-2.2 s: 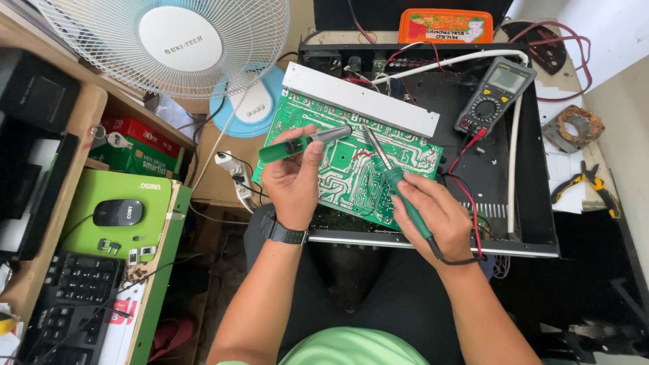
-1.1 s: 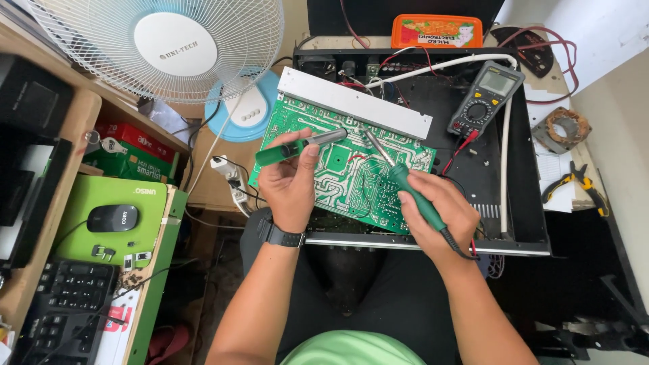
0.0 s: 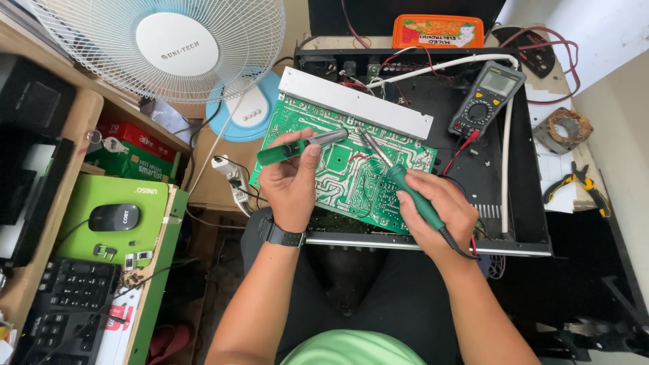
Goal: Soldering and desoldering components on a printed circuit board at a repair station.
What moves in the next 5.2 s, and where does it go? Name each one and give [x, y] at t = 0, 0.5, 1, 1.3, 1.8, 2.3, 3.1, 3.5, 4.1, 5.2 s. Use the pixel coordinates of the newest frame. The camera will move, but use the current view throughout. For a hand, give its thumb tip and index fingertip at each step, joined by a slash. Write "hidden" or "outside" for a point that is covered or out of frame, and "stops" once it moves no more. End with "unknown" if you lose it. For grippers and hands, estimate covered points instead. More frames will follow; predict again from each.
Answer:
green-handled soldering iron: [402, 178] [402, 180] [400, 179] [402, 178] [400, 178] [401, 179] [400, 175] [404, 179] [401, 178] [413, 170]
right hand: [400, 193]/[404, 176] [401, 193]/[406, 177] [400, 194]/[405, 178] [402, 191]/[407, 176] [400, 193]/[405, 176] [401, 192]/[406, 176] [400, 190]/[406, 173] [405, 191]/[411, 176] [400, 193]/[407, 176] [414, 180]/[420, 168]

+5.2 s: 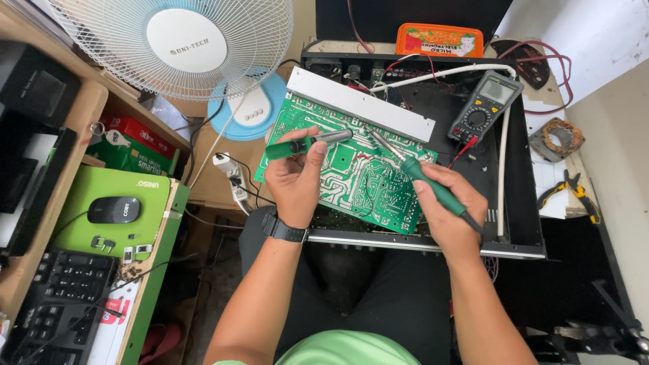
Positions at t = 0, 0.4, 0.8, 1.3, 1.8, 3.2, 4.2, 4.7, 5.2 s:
green-handled soldering iron: [416, 170] [423, 165] [424, 165] [422, 165] [418, 168] [407, 181] [414, 176] [390, 186] [382, 189]
right hand: [416, 181]/[422, 169] [426, 175]/[434, 162] [427, 174]/[436, 162] [426, 175]/[434, 163] [422, 178]/[430, 165] [409, 191]/[416, 181] [413, 188]/[423, 173] [382, 203]/[389, 189] [379, 204]/[383, 190]

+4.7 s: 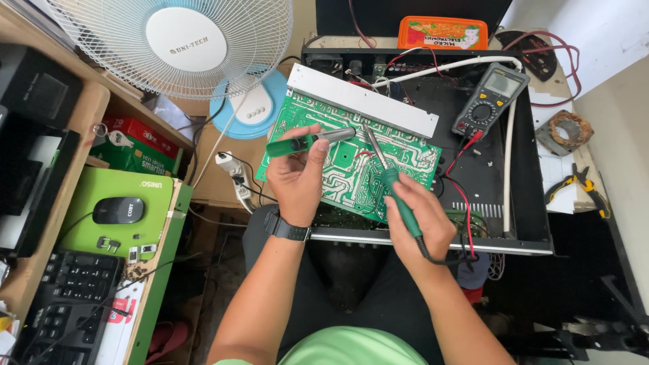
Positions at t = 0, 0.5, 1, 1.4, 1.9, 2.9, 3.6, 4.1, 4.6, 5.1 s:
green and silver desoldering pump: [310, 141] [310, 140] [310, 141] [307, 140] [276, 191] [319, 217] [316, 224] [267, 242] hidden hidden
green-handled soldering iron: [392, 182] [385, 185] [408, 183] [432, 179] [474, 189] [486, 188] [486, 189] [487, 188] [484, 186] [470, 187]
left hand: [321, 143]/[305, 131] [322, 142]/[305, 130] [322, 142]/[305, 130] [321, 140]/[300, 126] [279, 192]/[261, 183] [322, 227]/[307, 219] [310, 231]/[310, 222] [263, 249]/[261, 252] [313, 235]/[308, 231] [301, 234]/[297, 218]
right hand: [385, 200]/[392, 185] [382, 201]/[385, 186] [409, 196]/[416, 187] [439, 189]/[446, 178] [512, 189]/[482, 193] [524, 188]/[498, 194] [522, 189]/[501, 195] [522, 189]/[499, 196] [518, 187]/[495, 194] [506, 189]/[484, 193]

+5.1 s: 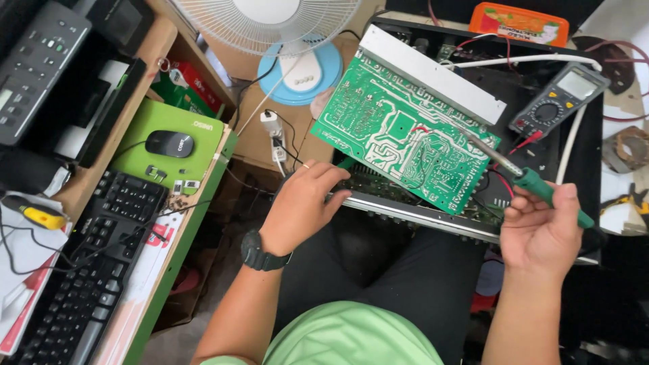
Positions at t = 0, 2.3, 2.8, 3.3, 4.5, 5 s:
green and silver desoldering pump: hidden [201, 146] [196, 136] [183, 135] [201, 140] [201, 140]
green-handled soldering iron: [527, 179] hidden hidden hidden [534, 180] [540, 178]
left hand: [348, 195]/[347, 178] [220, 158]/[211, 161] [210, 144]/[209, 144] [227, 132]/[220, 125] [398, 143]/[406, 145] [408, 139]/[410, 145]

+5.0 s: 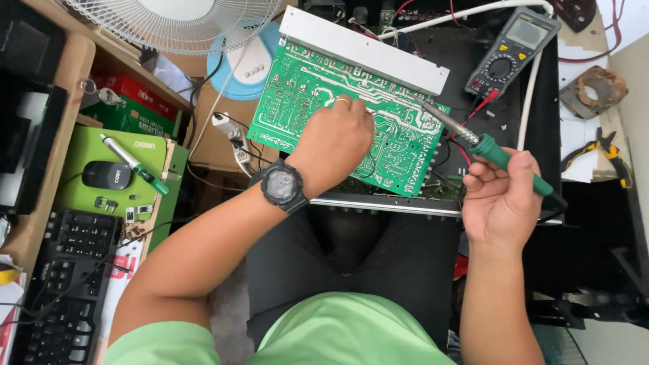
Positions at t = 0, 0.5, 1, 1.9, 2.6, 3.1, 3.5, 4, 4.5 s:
green-handled soldering iron: [486, 148] [471, 138] [443, 127] [438, 124] [434, 120] stops
left hand: [349, 127]/[353, 133] [325, 87]/[326, 91] [345, 78]/[341, 80] [350, 76]/[349, 77] stops
right hand: [524, 153]/[503, 154] [503, 142]/[492, 141] [459, 132]/[461, 124] [452, 126]/[454, 120] [446, 126]/[451, 119] [446, 125]/[451, 118] [445, 125]/[450, 117] [444, 126]/[450, 118] [438, 130]/[447, 122]

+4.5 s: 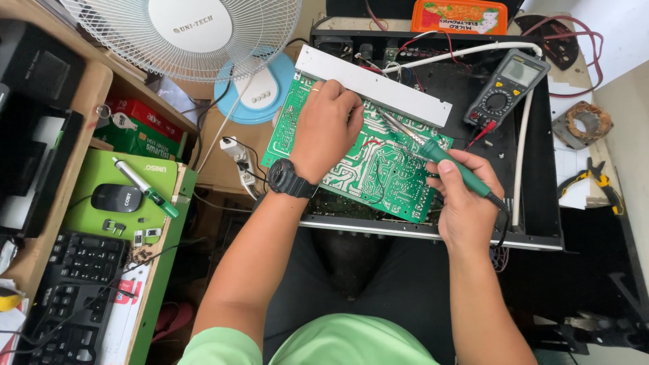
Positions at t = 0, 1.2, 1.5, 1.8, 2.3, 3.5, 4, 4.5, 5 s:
green and silver desoldering pump: [146, 188] [146, 188] [146, 188] [146, 188] [146, 188] [146, 188] [135, 177] [109, 165] [272, 105]
green-handled soldering iron: [434, 152] [434, 152] [434, 153] [434, 153] [438, 152] [447, 143] [435, 132] [435, 138] [436, 147]
left hand: [358, 108]/[355, 110] [360, 108]/[356, 109] [354, 101]/[353, 101] [352, 101]/[350, 101] [363, 155]/[361, 154] [193, 186]/[195, 174] [154, 192]/[141, 174] [117, 171]/[96, 164] [246, 88]/[252, 58]
right hand: [443, 160]/[451, 152] [440, 162]/[449, 152] [441, 162]/[450, 152] [441, 161]/[450, 152] [450, 161]/[455, 152] [458, 151]/[465, 146] [451, 156]/[448, 135] unknown

